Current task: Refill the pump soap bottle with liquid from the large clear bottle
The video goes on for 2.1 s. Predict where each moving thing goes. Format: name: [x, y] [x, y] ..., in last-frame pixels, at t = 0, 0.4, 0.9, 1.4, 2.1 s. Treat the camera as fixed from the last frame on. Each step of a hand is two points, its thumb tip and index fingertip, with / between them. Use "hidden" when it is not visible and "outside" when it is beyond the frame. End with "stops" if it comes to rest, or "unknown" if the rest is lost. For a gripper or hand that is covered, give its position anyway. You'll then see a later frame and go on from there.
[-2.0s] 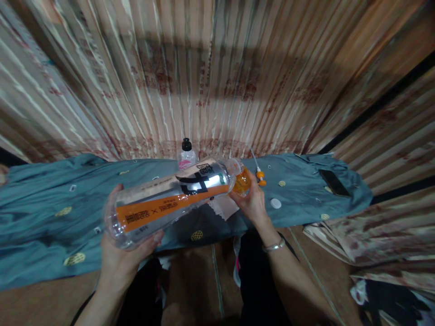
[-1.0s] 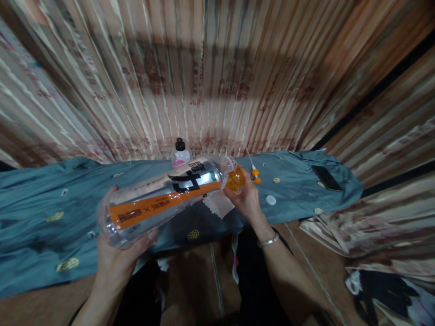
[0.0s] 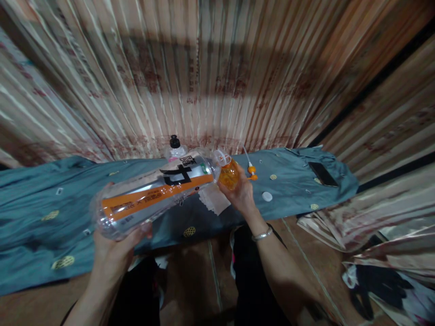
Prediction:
left hand: [150, 224]/[122, 188] [149, 223]/[120, 185] [152, 223]/[118, 184] [156, 221]/[137, 200] [154, 221]/[142, 204]

